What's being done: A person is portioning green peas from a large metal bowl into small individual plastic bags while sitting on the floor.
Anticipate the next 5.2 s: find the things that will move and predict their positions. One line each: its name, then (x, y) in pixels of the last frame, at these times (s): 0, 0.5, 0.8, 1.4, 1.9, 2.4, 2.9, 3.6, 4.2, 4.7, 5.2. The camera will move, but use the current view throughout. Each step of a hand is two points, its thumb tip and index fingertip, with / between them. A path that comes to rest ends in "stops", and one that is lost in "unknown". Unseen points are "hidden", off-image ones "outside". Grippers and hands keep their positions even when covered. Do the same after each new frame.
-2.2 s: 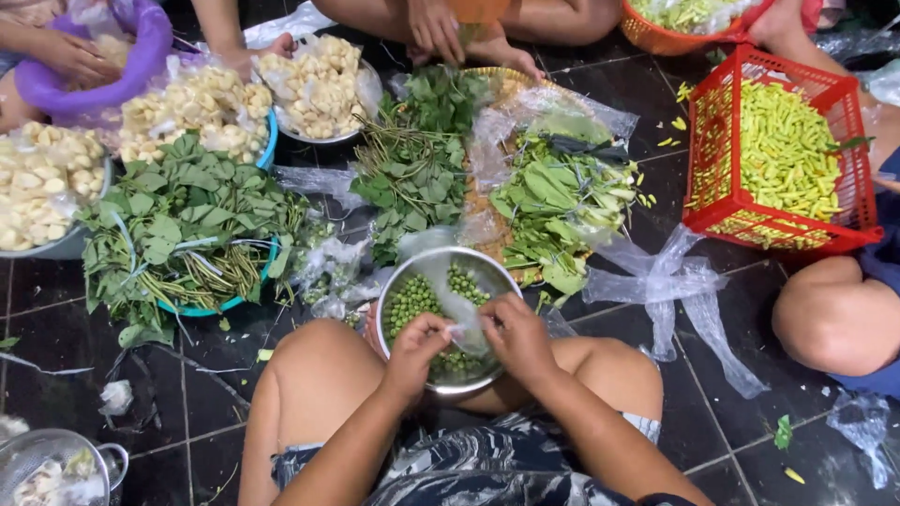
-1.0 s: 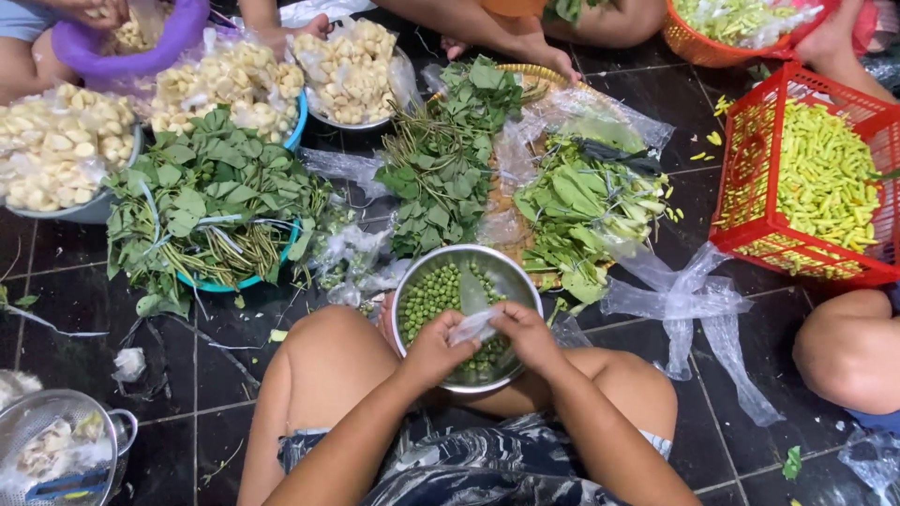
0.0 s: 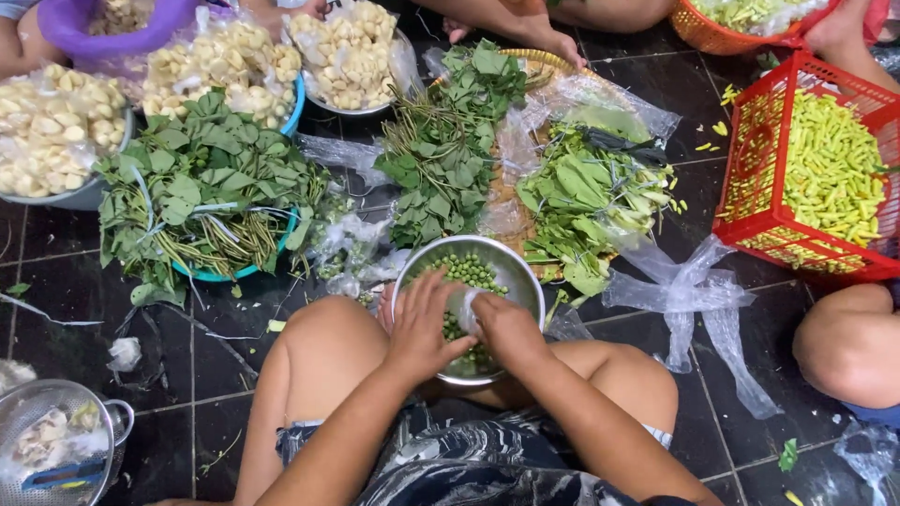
small clear plastic bag: (465, 309) (426, 303) (432, 310) (453, 308) (464, 321) (470, 315) (473, 313) (467, 318) (455, 318) (474, 305) (487, 304)
left hand: (470, 341)/(460, 283) (441, 304)/(428, 281) (445, 309)/(435, 289) (461, 317)/(453, 291) (479, 332)/(470, 301) (479, 328)/(469, 294) (467, 342)/(458, 273) (363, 293)/(353, 287) (466, 368)/(453, 273) (448, 327)/(444, 322) (447, 328)/(445, 329)
right hand: (479, 325)/(475, 308) (451, 339)/(477, 283) (446, 358)/(452, 324) (500, 293)/(498, 281) (464, 327)/(461, 308) (485, 305)/(480, 287) (464, 323)/(462, 293) (476, 311)/(477, 292) (445, 339)/(440, 315) (552, 273)/(549, 253) (548, 278)/(549, 255)

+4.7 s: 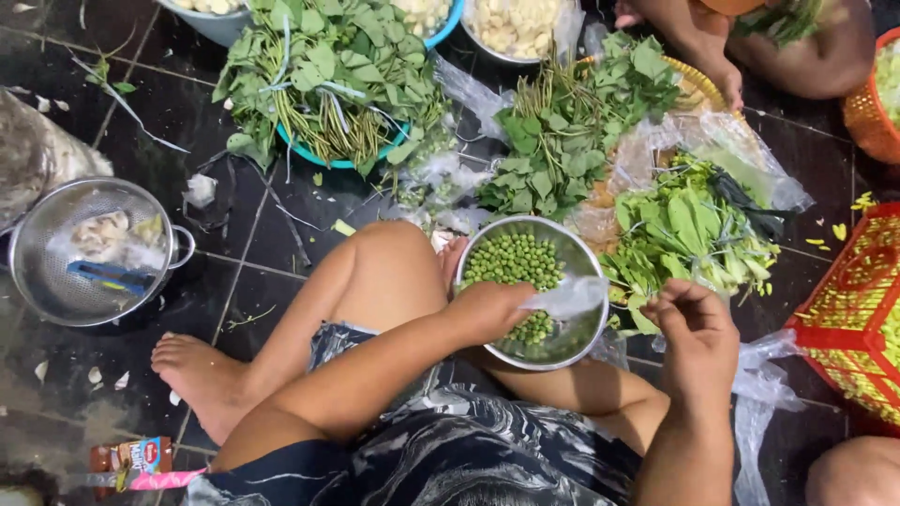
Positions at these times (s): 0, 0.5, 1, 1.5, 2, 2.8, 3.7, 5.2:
small clear plastic bag: (562, 301) (572, 305) (540, 344) (563, 319) (537, 330) (557, 303) (527, 326) hidden
left hand: (528, 309)/(524, 303) (523, 309)/(520, 310) (521, 345)/(518, 337) (554, 293)/(567, 289) (538, 309)/(539, 304) (539, 327)/(541, 319) (531, 305)/(542, 286) (548, 307)/(552, 282)
right hand: (666, 306)/(672, 286) (647, 309)/(657, 287) (563, 354)/(560, 341) (543, 342)/(527, 342) (560, 327)/(559, 317) (554, 321)/(562, 318) (525, 328)/(528, 330) (633, 360)/(647, 362)

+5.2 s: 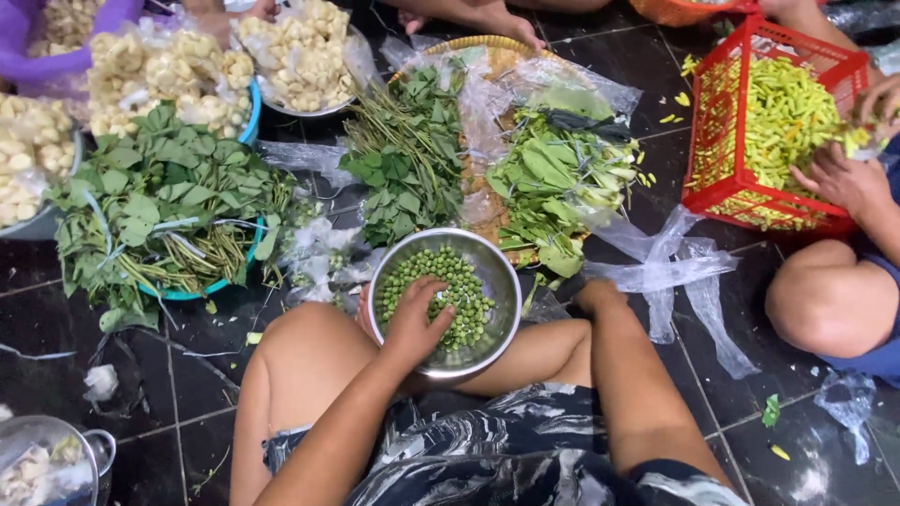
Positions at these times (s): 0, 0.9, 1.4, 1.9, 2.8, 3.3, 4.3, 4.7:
small clear plastic bag: (650, 274) (476, 269) (452, 284) (435, 282) (434, 289) (454, 304) (431, 311) (425, 299)
left hand: (453, 307)/(448, 283) (448, 303)/(453, 301) (426, 291)/(432, 297) (436, 301)/(445, 301) (432, 303)/(434, 302) (456, 332)/(439, 277) (449, 320)/(439, 288) (440, 310)/(431, 286)
right hand: (572, 300)/(586, 294) (482, 304)/(484, 285) (464, 309)/(459, 309) (457, 319)/(457, 311) (469, 301)/(465, 290) (463, 316)/(465, 312) (416, 366)/(427, 349) (469, 291)/(473, 290)

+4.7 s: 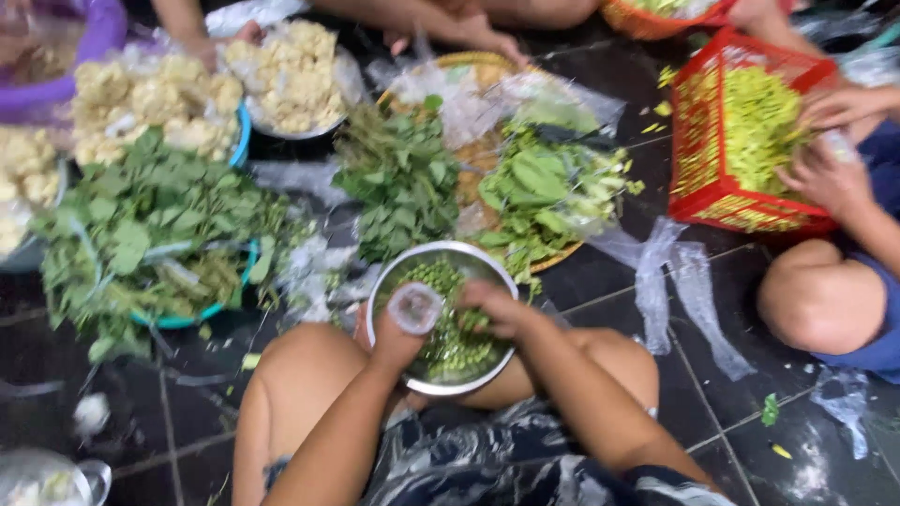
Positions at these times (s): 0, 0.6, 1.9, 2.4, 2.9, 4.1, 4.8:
small clear plastic bag: (415, 309) (446, 320) (443, 319) (462, 291) (469, 297) (455, 351) (451, 342)
left hand: (430, 319)/(420, 296) (464, 337)/(452, 304) (455, 339)/(435, 281) (441, 318)/(445, 305) (440, 321)/(443, 315) (439, 363)/(444, 356) (429, 326)/(430, 316)
right hand: (458, 298)/(462, 298) (454, 296)/(448, 280) (443, 306)/(450, 305) (484, 269)/(486, 240) (499, 265)/(494, 263) (466, 328)/(464, 332) (453, 319)/(457, 313)

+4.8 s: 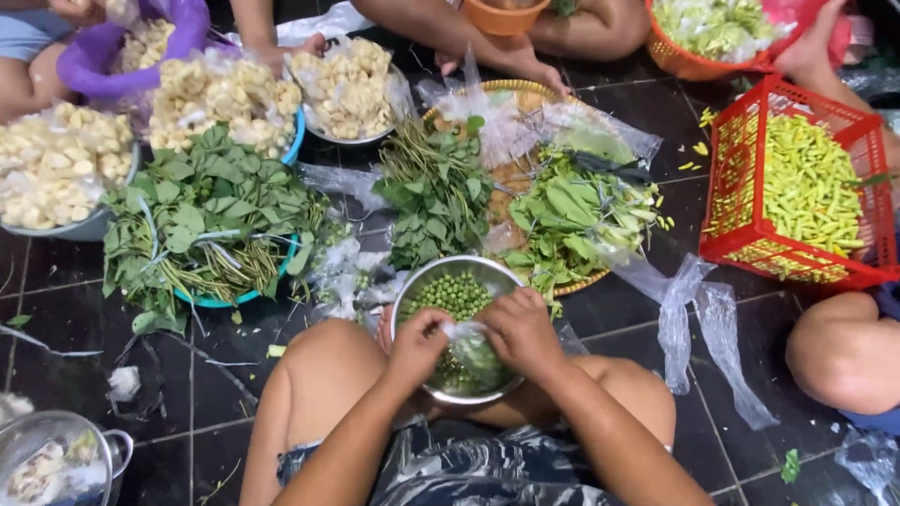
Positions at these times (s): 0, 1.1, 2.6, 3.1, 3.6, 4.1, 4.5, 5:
metal bowl of green peas: (463, 329) (463, 329) (463, 329) (464, 334) (467, 347) (456, 345) (454, 343) (453, 336)
small clear plastic bag: (471, 350) (467, 344) (418, 303) hidden hidden hidden hidden hidden
left hand: (451, 332)/(453, 323) (461, 340)/(467, 335) (407, 303)/(418, 290) (432, 325)/(411, 284) (408, 315)/(409, 301) (403, 307)/(402, 302) (401, 317)/(401, 312) (402, 326)/(404, 322)
right hand: (476, 328)/(481, 322) (474, 324)/(472, 322) (468, 315)/(466, 313) (533, 302)/(535, 290) (528, 277)/(516, 251) (517, 214)/(519, 214) (507, 197)/(509, 195) (542, 134)/(542, 139)

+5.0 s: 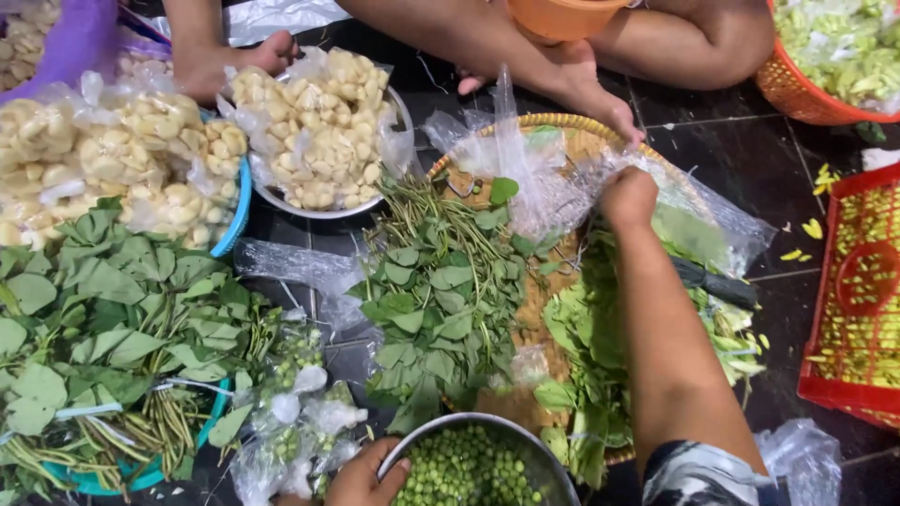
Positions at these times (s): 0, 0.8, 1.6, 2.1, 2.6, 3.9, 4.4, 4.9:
metal bowl of green peas: (471, 475) (481, 481) (459, 505) (470, 476) stops
crinkled clear plastic bag: (584, 183) (614, 168) (708, 384) (663, 460) outside hidden hidden (393, 458)
bunch of pale plastic tie strings: (619, 162) (666, 122) (834, 394) outside outside hidden hidden hidden
bunch of empty clear plastic bags: (513, 162) (513, 162) (513, 162) (513, 162) (513, 162) (495, 139) (642, 152) (694, 140)
left hand: (402, 470)/(406, 456) (414, 474)/(414, 457) (398, 454)/(400, 444) outside/(512, 489) outside unknown
right hand: (616, 180)/(615, 184) (661, 145)/(662, 145) (836, 410)/(825, 402) outside outside (487, 177)/(495, 148) (637, 181)/(689, 170) (687, 187)/(715, 181)

